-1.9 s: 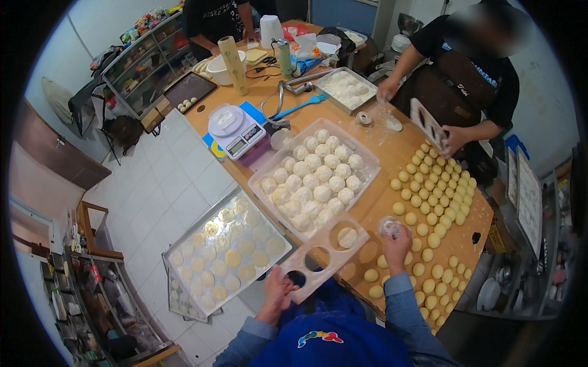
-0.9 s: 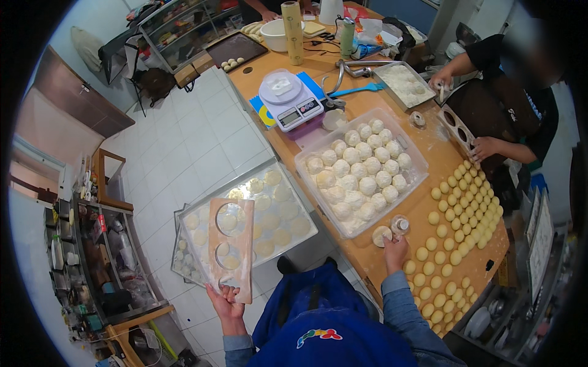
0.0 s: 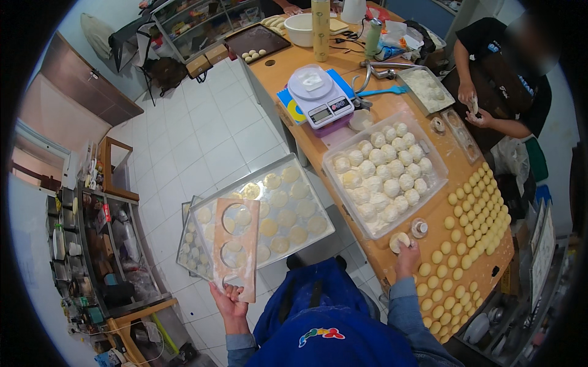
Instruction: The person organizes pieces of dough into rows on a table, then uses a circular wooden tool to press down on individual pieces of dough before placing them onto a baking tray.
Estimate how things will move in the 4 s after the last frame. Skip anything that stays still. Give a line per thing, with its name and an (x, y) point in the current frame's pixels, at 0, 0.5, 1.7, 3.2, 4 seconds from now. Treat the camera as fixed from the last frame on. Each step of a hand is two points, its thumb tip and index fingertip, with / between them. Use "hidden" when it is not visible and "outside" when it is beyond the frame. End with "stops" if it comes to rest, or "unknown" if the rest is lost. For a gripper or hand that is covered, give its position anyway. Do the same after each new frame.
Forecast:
three-hole wooden mold board: (235, 250) (221, 260) (214, 274) (265, 246) (286, 261)
flattened dough disc: (399, 242) (328, 248) (320, 232) (319, 224) (319, 224)
left hand: (208, 282)/(224, 284) (199, 290)/(212, 294) (197, 298)/(209, 296) (229, 270)/(244, 271) (249, 287)/(266, 289)
right hand: (399, 241)/(405, 237) (329, 248)/(329, 242) (319, 232)/(321, 227) (422, 188)/(422, 187) (421, 161)/(429, 157)

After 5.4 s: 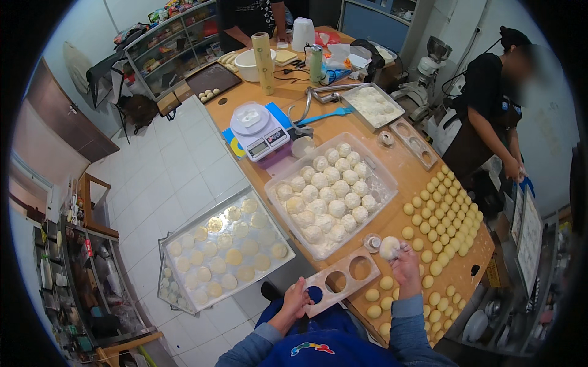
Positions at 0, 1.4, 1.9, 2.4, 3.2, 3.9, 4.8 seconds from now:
three-hole wooden mold board: (337, 281) (348, 263) (351, 262) stops
round wooden pressing tool: (372, 243) (372, 243) (385, 228) (355, 260) (349, 262) (370, 254) (349, 262)
floured dough piece: (390, 248) (346, 263) stops
left hand: (301, 277)/(306, 288) (317, 267)/(316, 271) (319, 267)/(317, 272) (322, 267)/(321, 273) stops
right hand: (397, 248)/(399, 240) (356, 261)/(359, 252) (388, 230)/(390, 223) (357, 268)/(361, 257) (352, 269)/(354, 261) (371, 259)/(375, 251) (352, 267)/(354, 260)

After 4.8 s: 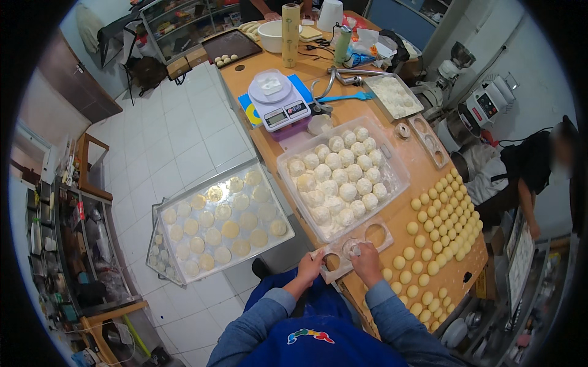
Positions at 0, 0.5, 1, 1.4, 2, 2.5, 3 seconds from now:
three-hole wooden mold board: (355, 249) (355, 250) (353, 249) (353, 249) (361, 255) (351, 263) (349, 262)
round wooden pressing tool: (354, 249) (354, 249) (351, 248) (367, 246) (421, 247) (372, 246) (381, 248)
right hand: (354, 255)/(357, 247) (354, 254)/(356, 247) (352, 255)/(356, 248) (364, 253)/(369, 245) (417, 252)/(426, 246) (371, 250)/(377, 242) (376, 251)/(384, 244)

